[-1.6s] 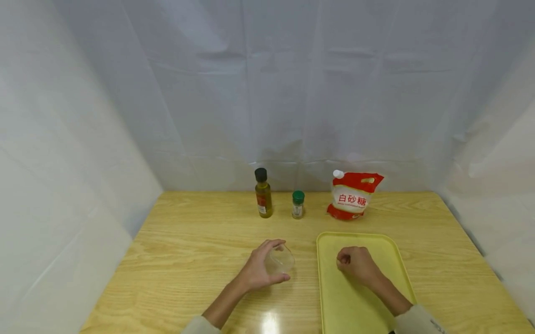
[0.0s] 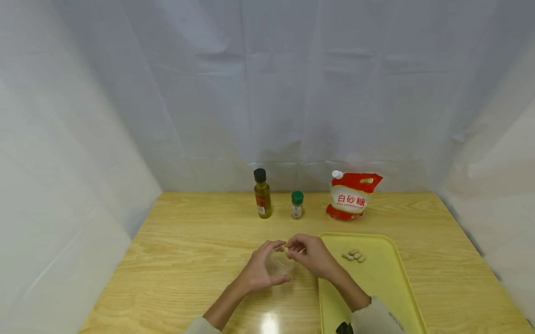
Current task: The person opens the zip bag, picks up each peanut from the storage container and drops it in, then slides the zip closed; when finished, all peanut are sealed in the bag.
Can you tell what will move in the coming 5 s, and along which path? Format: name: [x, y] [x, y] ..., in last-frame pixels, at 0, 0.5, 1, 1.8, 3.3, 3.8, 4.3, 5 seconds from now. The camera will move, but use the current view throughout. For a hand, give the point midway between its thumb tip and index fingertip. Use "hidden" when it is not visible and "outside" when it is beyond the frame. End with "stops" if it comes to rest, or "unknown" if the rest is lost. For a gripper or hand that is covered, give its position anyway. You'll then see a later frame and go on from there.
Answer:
peanut in shell: [354, 251] [354, 251] [353, 251] [353, 251] [331, 245] [303, 250] [283, 257] hidden
right hand: [279, 248] [290, 247] [320, 238] [343, 245] [325, 241] [298, 246] [280, 252] [307, 247]

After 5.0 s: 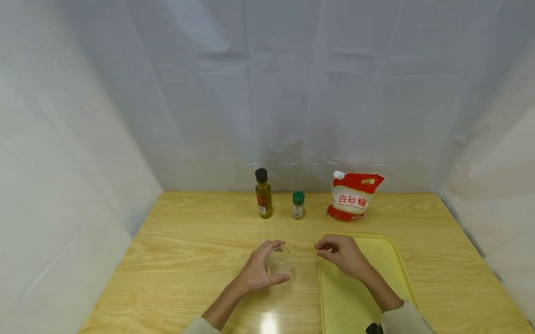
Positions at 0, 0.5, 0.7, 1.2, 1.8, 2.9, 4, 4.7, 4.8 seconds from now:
peanut in shell: [359, 256] [359, 256] [359, 256] [358, 256] [356, 253] [294, 248] hidden hidden hidden
right hand: [308, 248] [335, 245] [342, 246] [348, 252] [346, 248] [288, 244] [304, 248] [340, 247] [343, 248]

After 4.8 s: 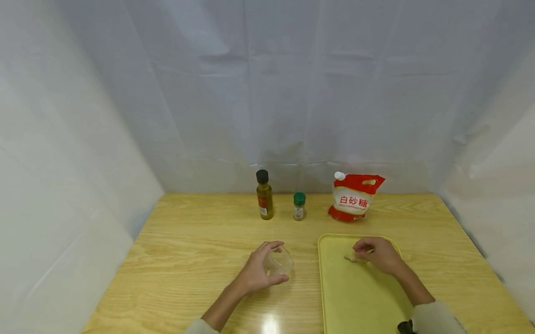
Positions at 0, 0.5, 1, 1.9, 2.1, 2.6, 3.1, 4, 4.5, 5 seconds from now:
peanut in shell: [364, 262] [364, 262] [362, 261] [332, 250] [318, 251] [288, 255] hidden hidden hidden hidden
right hand: [344, 249] [351, 256] [352, 256] [323, 247] [310, 248] [282, 253] [282, 252] [327, 249] [338, 255] [337, 254]

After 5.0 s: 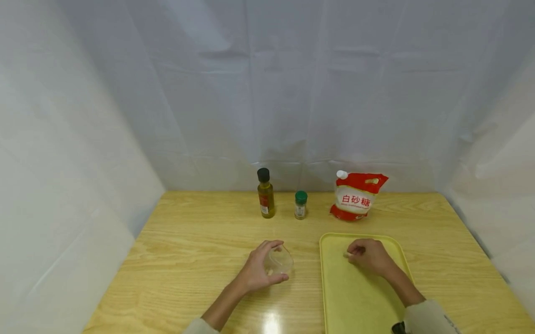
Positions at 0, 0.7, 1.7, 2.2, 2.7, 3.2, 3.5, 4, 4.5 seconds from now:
peanut in shell: [349, 254] [323, 248] hidden hidden hidden hidden hidden hidden hidden
left hand: [279, 255] [278, 255] [279, 256] [279, 255] [264, 244] [261, 249] [261, 247] [263, 243] [268, 246]
right hand: [339, 253] [315, 247] [276, 256] [275, 269] [287, 255] [289, 247] [289, 243] [290, 243] [283, 244]

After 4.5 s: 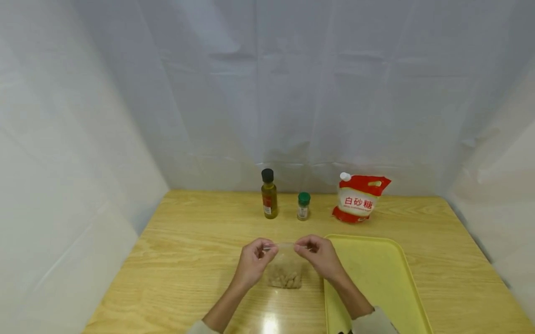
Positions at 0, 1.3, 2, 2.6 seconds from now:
clear zip bag: [285, 265] [287, 270] [289, 269] [293, 275]
right hand: [286, 244] [283, 250] [299, 249] [301, 247]

